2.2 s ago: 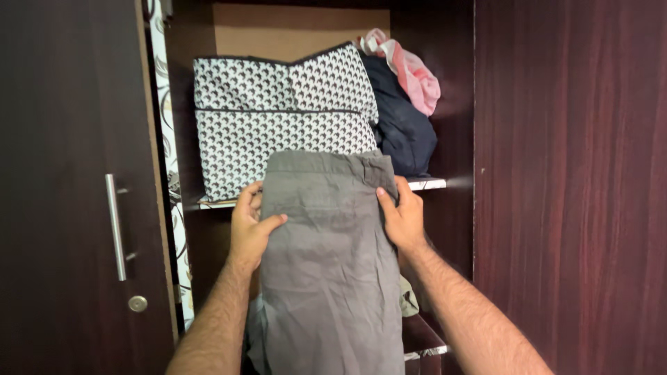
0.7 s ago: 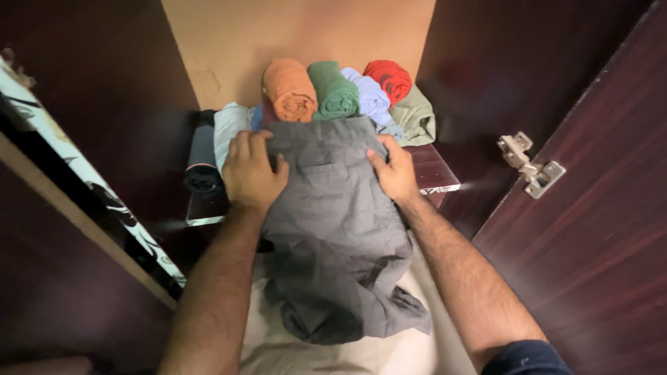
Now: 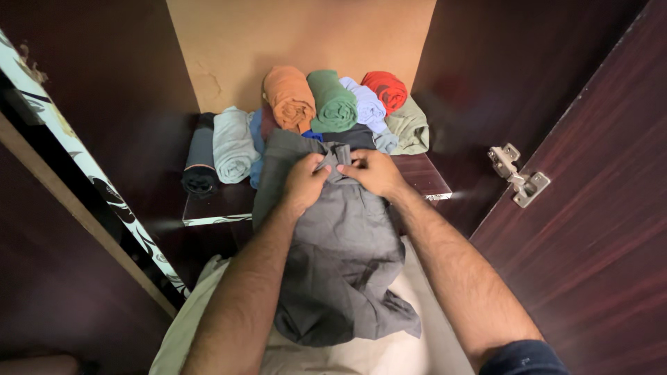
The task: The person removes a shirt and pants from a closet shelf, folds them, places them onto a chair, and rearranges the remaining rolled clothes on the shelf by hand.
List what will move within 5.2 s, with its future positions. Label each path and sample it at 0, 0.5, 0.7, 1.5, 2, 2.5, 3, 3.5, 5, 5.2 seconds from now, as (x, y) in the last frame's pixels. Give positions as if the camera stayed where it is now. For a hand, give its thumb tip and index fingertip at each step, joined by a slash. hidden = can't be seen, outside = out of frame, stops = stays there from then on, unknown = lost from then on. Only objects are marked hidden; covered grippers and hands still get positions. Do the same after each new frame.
gray pants: (331, 240) (331, 239) (326, 242) (330, 228) (323, 229) (324, 232) (326, 204) (321, 167) (330, 162) (326, 184)
left hand: (329, 167)/(328, 164) (305, 171)/(307, 154) (293, 170)/(295, 168) (237, 162)/(228, 156) (225, 152)/(219, 137) (273, 167)/(270, 152) (240, 100)/(244, 88) outside outside (231, 44)/(220, 27)
right hand: (339, 170)/(347, 159) (364, 166)/(364, 162) (368, 168)/(370, 163) (405, 168)/(415, 161) (405, 166)/(415, 146) (376, 172)/(382, 159) (393, 107)/(400, 94) outside outside (424, 37)/(436, 29)

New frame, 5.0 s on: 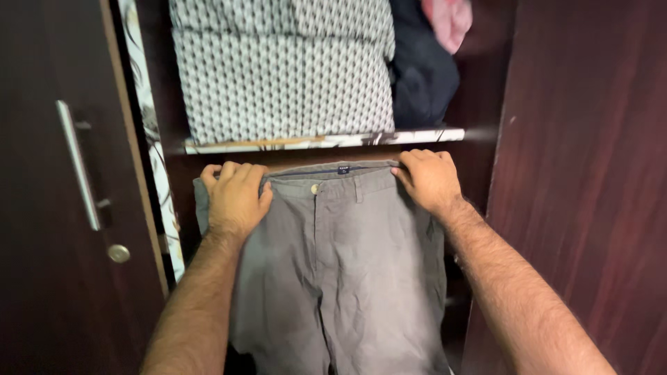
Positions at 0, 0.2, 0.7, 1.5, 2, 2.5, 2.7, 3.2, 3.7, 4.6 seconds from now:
gray pants: (333, 276) (332, 296) (334, 335) (336, 349) (336, 351) (337, 350) (330, 356) (335, 359) (345, 339) (340, 316)
left hand: (268, 184)/(263, 174) (273, 211)/(268, 203) (275, 264)/(272, 259) (268, 263)/(257, 258) (257, 296)/(251, 288) (301, 288)/(285, 281) (309, 281)/(302, 289) (304, 306)/(326, 279) (311, 256)/(310, 245) (301, 284)/(300, 267)
right hand: (394, 170)/(400, 165) (385, 198)/(391, 193) (375, 251)/(380, 245) (388, 278)/(393, 268) (393, 280)/(403, 263) (347, 277)/(355, 259) (328, 290)/(334, 273) (339, 300)/(327, 289) (360, 267)/(359, 266) (361, 283)/(351, 258)

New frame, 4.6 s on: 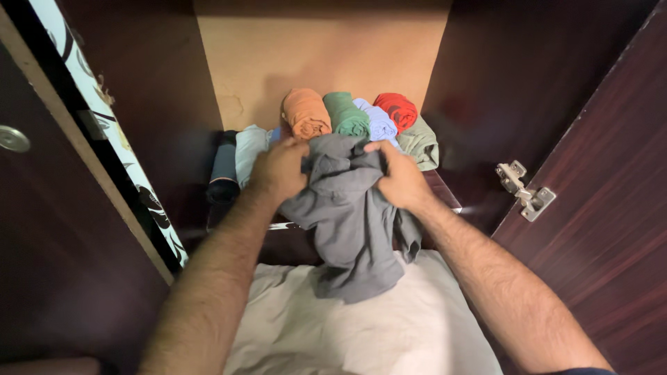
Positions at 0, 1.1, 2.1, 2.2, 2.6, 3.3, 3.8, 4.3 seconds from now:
gray pants: (349, 214) (340, 218) (329, 202) (326, 206) (318, 210) (318, 198) (321, 195) (303, 213)
left hand: (303, 175)/(303, 154) (321, 195)/(328, 181) (315, 190)/(313, 183) (310, 194)/(316, 185) (303, 172)/(300, 149) (303, 187)/(292, 167) (303, 177)/(297, 158) (278, 199)/(274, 166)
right hand: (378, 179)/(368, 149) (334, 200)/(334, 140) (343, 154)/(331, 133) (329, 149)/(322, 132) (309, 171)/(310, 158) (331, 182)/(344, 158) (328, 177)/(334, 161) (308, 193)/(316, 162)

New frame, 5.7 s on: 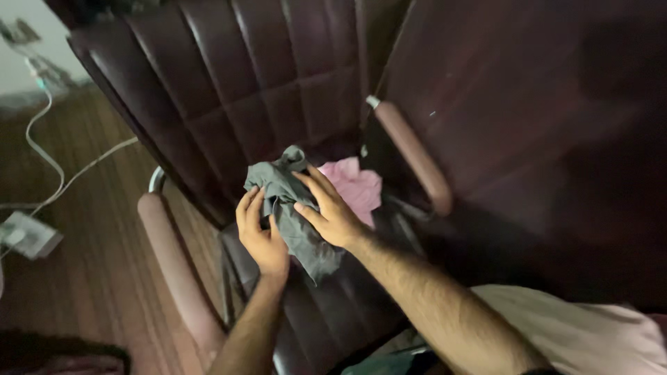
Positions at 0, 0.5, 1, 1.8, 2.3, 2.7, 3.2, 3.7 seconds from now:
gray pants: (292, 208) (276, 218) (280, 223) (294, 235) (294, 235) hidden hidden hidden
left hand: (274, 211)/(263, 191) (261, 231)/(256, 204) (274, 218)/(261, 201) (288, 212)/(271, 192) (419, 172)/(420, 128) outside unknown
right hand: (298, 206)/(297, 172) (285, 235)/(278, 194) (284, 251)/(274, 200) (316, 237)/(312, 186) (447, 216)/(480, 147) outside unknown

